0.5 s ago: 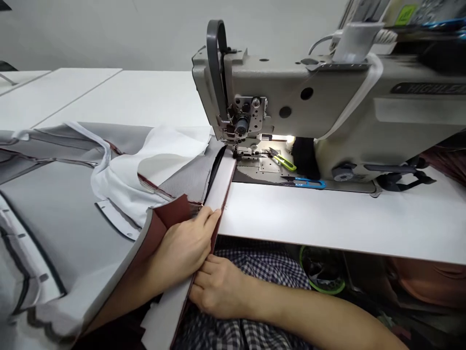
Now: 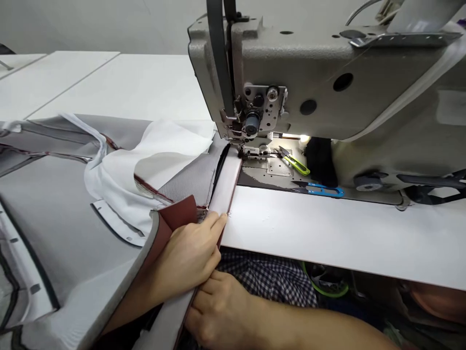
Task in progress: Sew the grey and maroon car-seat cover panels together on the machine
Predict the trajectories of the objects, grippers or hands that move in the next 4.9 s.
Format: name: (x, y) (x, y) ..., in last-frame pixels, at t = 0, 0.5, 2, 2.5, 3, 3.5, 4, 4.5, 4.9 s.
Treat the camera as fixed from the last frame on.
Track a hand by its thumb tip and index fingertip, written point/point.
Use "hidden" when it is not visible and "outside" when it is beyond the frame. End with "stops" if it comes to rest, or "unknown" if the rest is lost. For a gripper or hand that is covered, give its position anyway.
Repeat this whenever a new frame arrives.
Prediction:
grey and maroon car-seat cover: (102, 219) (109, 204) (121, 162) (92, 164) (52, 161) (102, 156) (121, 143) (125, 138) (121, 137)
left hand: (208, 242)/(224, 222) (213, 234)/(230, 213) (230, 173)/(235, 171) (216, 196)/(223, 188) (196, 211)/(203, 199) (206, 219)/(230, 206) (208, 200)/(230, 191) (209, 195)/(230, 192) (212, 194)/(232, 194)
right hand: (188, 313)/(195, 320) (193, 301)/(209, 305) (221, 220)/(229, 224) (218, 229)/(220, 227) (219, 242)/(217, 238) (221, 243)/(214, 233) (218, 222)/(219, 215) (223, 227)/(223, 213) (229, 226)/(228, 222)

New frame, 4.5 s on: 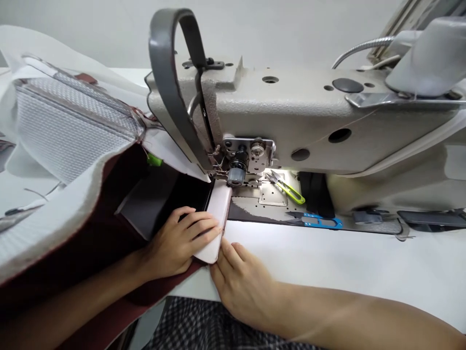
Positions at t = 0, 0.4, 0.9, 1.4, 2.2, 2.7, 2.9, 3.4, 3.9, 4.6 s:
grey and maroon car-seat cover: (87, 190) (82, 188) (66, 188) (67, 180) (70, 163) (66, 178) (69, 183) (74, 209) (71, 213) (75, 188)
left hand: (196, 238)/(221, 232) (199, 238)/(223, 235) (207, 216)/(225, 213) (209, 199)/(227, 196) (206, 205)/(223, 209) (207, 213)/(222, 215) (205, 211)/(222, 214) (209, 213)/(222, 216) (208, 214)/(218, 219) (213, 185)/(223, 189)
right hand: (213, 278)/(214, 259) (221, 275)/(220, 267) (230, 243)/(223, 236) (231, 222)/(226, 219) (176, 277)/(175, 260) (228, 217)/(213, 216) (237, 206)/(223, 204) (224, 213)/(224, 218) (233, 227)/(223, 222) (243, 204)/(230, 192)

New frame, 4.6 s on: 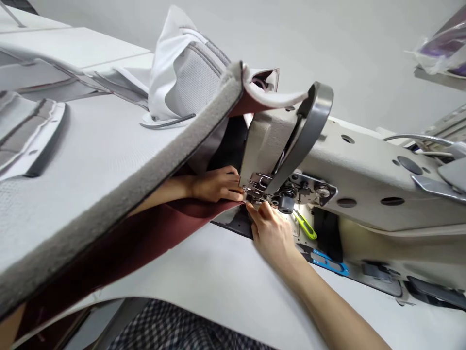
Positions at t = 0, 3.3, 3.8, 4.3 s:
grey and maroon car-seat cover: (120, 160) (86, 212) (74, 222) (90, 222)
right hand: (259, 221)/(248, 205) outside/(156, 336) unknown

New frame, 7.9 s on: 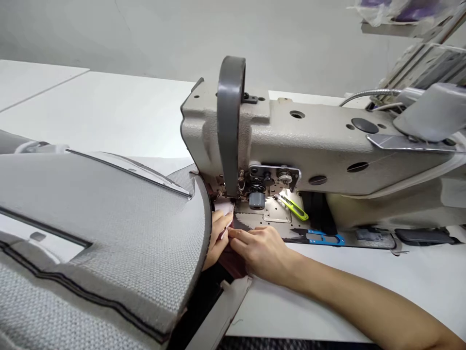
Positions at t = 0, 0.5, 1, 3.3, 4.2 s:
grey and maroon car-seat cover: (109, 243) (126, 211) (133, 190) (98, 195) (116, 173)
left hand: (225, 227)/(233, 218) (223, 216)/(223, 224) (223, 211)/(225, 217) (217, 201)/(225, 212) (218, 212)/(230, 218)
right hand: (241, 248)/(235, 247) (243, 234)/(232, 231) (241, 234)/(230, 227) (228, 245)/(222, 245) (234, 233)/(227, 233)

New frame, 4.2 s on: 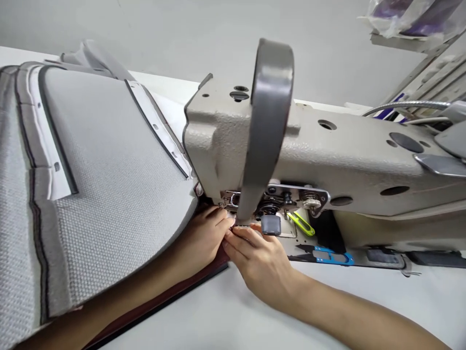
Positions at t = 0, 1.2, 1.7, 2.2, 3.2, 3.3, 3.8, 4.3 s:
grey and maroon car-seat cover: (98, 180) (101, 181) (116, 155) (115, 151) (120, 144) (121, 145) (113, 142) (111, 141)
right hand: (235, 251)/(227, 250) (249, 243)/(234, 239) (243, 247)/(229, 238) (235, 252)/(227, 246) (243, 235)/(233, 227) (246, 237)/(237, 236) (250, 239)/(236, 233) (244, 231)/(232, 222)

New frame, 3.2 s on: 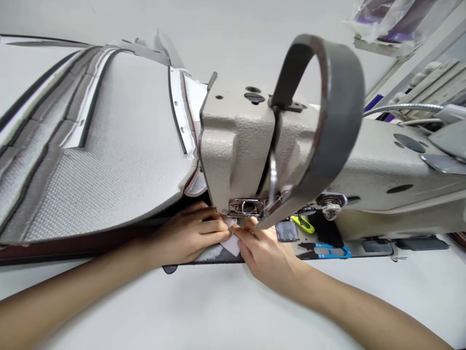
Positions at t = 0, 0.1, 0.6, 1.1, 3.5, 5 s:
grey and maroon car-seat cover: (102, 151) (102, 151) (93, 149) (90, 148) hidden hidden
left hand: (219, 232)/(229, 238) (220, 228)/(229, 236) (216, 219)/(224, 224) (218, 213)/(224, 218) unknown
right hand: (246, 239)/(235, 232) (249, 240)/(239, 240) (253, 242)/(238, 238) (247, 235)/(233, 226) unknown

